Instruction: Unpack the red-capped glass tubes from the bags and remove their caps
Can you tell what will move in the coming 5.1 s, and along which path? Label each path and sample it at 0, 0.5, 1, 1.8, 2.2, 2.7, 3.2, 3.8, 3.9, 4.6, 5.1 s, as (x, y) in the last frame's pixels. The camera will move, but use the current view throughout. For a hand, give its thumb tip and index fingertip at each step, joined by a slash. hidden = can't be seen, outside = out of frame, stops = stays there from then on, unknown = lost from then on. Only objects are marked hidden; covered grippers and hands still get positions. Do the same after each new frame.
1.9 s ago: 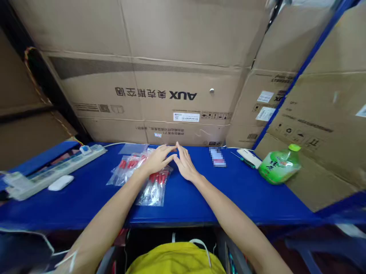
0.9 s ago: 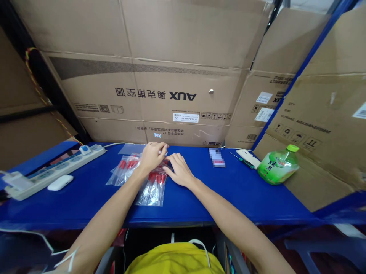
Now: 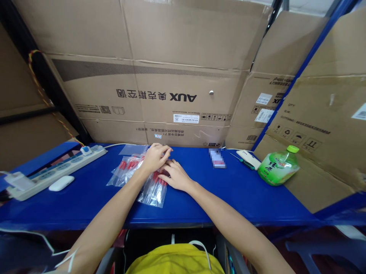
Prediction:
clear zip bag: (156, 190) (161, 181) (181, 150) (176, 156) (179, 154) (177, 156) (175, 146) (172, 147) stops
bunch of red-capped glass tubes: (158, 184) (165, 178) (182, 151) (177, 159) (180, 157) (180, 158) (177, 151) stops
left hand: (170, 150)/(172, 153) (173, 152)/(174, 154) (176, 153)/(176, 153) (177, 154)/(175, 160) (174, 154)/(172, 159) (178, 155)/(177, 159) (172, 146)/(166, 139) (171, 147)/(165, 145) (171, 146)/(165, 144) (174, 149)/(169, 146) (177, 152)/(170, 148)
right hand: (158, 177)/(159, 172) (168, 164)/(170, 167) (191, 148)/(189, 149) (177, 155)/(181, 159) (188, 153)/(190, 156) (185, 160)/(177, 150) (184, 152)/(182, 146) (180, 156)/(179, 147) (179, 157)/(179, 147) (179, 158)/(180, 150) (177, 159)/(182, 156)

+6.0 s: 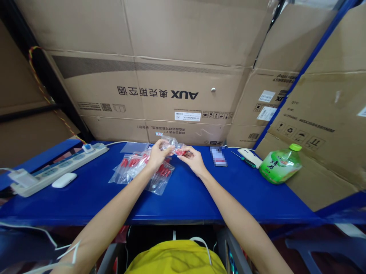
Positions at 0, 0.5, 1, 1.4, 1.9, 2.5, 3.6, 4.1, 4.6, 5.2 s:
clear zip bag: (173, 146) (173, 148) (173, 147) (174, 147) (174, 148) (174, 147) (159, 140) (171, 143) (172, 142) (175, 143)
bunch of red-capped glass tubes: (178, 151) (179, 151) (181, 151) (181, 152) (182, 152) (183, 151) (187, 157) (185, 159) (185, 158) (186, 161)
left hand: (175, 147)/(169, 143) (177, 149)/(171, 146) (174, 145)/(169, 144) (172, 145)/(167, 145) (174, 145)/(167, 146) (175, 146)/(167, 145) (160, 139)/(152, 138) (170, 143)/(163, 144) (170, 144)/(163, 140) (174, 147)/(172, 144)
right hand: (178, 158)/(181, 153) (179, 157)/(181, 151) (179, 154)/(180, 150) (179, 156)/(180, 152) (181, 153)/(181, 151) (182, 153)/(181, 149) (189, 158)/(187, 156) (189, 162)/(185, 158) (190, 157)/(185, 155) (193, 147)/(186, 148)

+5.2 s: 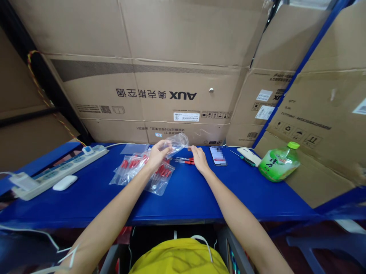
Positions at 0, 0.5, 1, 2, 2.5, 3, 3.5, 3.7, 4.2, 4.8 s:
clear zip bag: (175, 144) (180, 146) (177, 147) (173, 155) (174, 165) (177, 168) (178, 171) (178, 168) (176, 169) (174, 163)
left hand: (173, 148)/(172, 144) (173, 144)/(172, 146) (170, 142)/(168, 144) (166, 143)/(168, 138) (175, 146)/(173, 153) (179, 149)/(177, 154) (181, 153)/(180, 157) (179, 150)/(178, 154) (179, 151)/(178, 154) (173, 147)/(169, 151)
right hand: (193, 147)/(186, 148) (188, 148)/(190, 146) (187, 148)/(189, 146) (183, 151)/(183, 151) (183, 150)/(184, 146) (181, 153)/(181, 154) (181, 153)/(182, 157) (181, 153)/(182, 155) (180, 155)/(181, 156) (183, 151)/(186, 156)

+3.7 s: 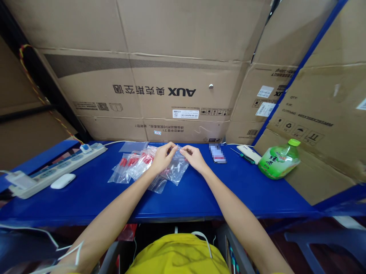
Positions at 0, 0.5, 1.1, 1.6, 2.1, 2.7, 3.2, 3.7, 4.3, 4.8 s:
clear zip bag: (176, 166) (174, 167) (171, 160) (169, 159) (154, 164) (127, 198) (135, 197) (143, 192) (146, 196) (146, 196)
clear zip bag: (158, 182) (158, 182) (158, 182) (158, 182) (158, 182) (155, 171) (150, 167) (144, 156) (161, 148) (171, 139)
bunch of red-capped glass tubes: (160, 173) (160, 173) (160, 173) (160, 173) (160, 173) (156, 166) (152, 162) (145, 153) (163, 143) (170, 142)
left hand: (178, 148)/(177, 152) (178, 148)/(177, 152) (172, 144)/(168, 149) (169, 143)/(164, 149) (160, 151)/(158, 154) (138, 177)/(137, 176) (148, 186)/(146, 185) (144, 183)/(150, 177) (142, 135)/(140, 129) (172, 139)/(171, 141)
right hand: (180, 151)/(181, 153) (179, 152)/(180, 154) (181, 148)/(185, 154) (180, 149)/(182, 154) (170, 155)/(170, 155) (157, 164)/(152, 161) (153, 165)/(152, 157) (151, 154)/(148, 148) (168, 138)/(167, 136) (173, 144)/(176, 139)

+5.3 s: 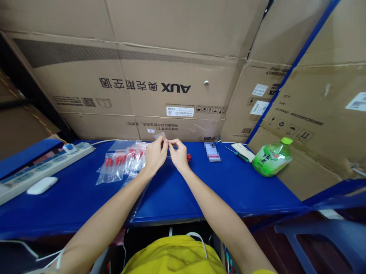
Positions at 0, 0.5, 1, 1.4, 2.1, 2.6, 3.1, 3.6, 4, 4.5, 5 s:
clear zip bag: (162, 142) (165, 143) (168, 145) (170, 145) (170, 145) (171, 148) (173, 147) (170, 142) (167, 139) stops
bunch of red-capped glass tubes: hidden hidden hidden hidden hidden hidden (174, 150) (172, 145) (169, 142) (166, 142) (170, 142)
left hand: (167, 140)/(167, 145) (169, 142)/(169, 146) (170, 144)/(170, 148) (171, 146)/(170, 149) (170, 146)/(169, 151) (171, 146)/(171, 150) (171, 145)/(169, 150) (168, 141)/(168, 146) (166, 137)/(164, 137) (165, 138)/(161, 137) (168, 140)/(164, 139)
right hand: (169, 142)/(167, 144) (170, 142)/(169, 144) (171, 145)/(171, 147) (173, 145)/(173, 147) (171, 146)/(171, 146) (171, 147)/(170, 149) (181, 145)/(179, 142) (179, 146)/(171, 137) (176, 144)/(174, 135) (173, 146)/(170, 139) (170, 147)/(170, 138)

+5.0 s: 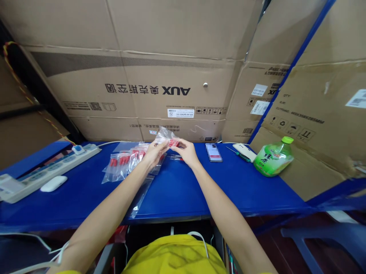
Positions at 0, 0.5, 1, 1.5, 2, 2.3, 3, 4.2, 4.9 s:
clear zip bag: (166, 139) (165, 137) (153, 136) (153, 135) (166, 136) (170, 136) (179, 154) (166, 161) (165, 159)
bunch of red-capped glass tubes: (170, 142) (171, 141) (175, 140) (180, 151) (181, 154) (181, 154) (181, 154) hidden hidden
left hand: (169, 141)/(166, 140) (165, 137)/(162, 138) (144, 134)/(146, 137) (148, 134)/(146, 136) (162, 136)/(158, 136) (164, 137)/(161, 136) (173, 140)/(173, 143) (172, 142)/(171, 148) (172, 142)/(169, 148)
right hand: (171, 147)/(171, 139) (172, 148)/(173, 140) (179, 145)/(179, 138) (186, 154)/(182, 149) (185, 139)/(182, 140) (178, 144)/(179, 141) (181, 140)/(181, 143) (172, 147)/(172, 150) (172, 146)/(173, 149)

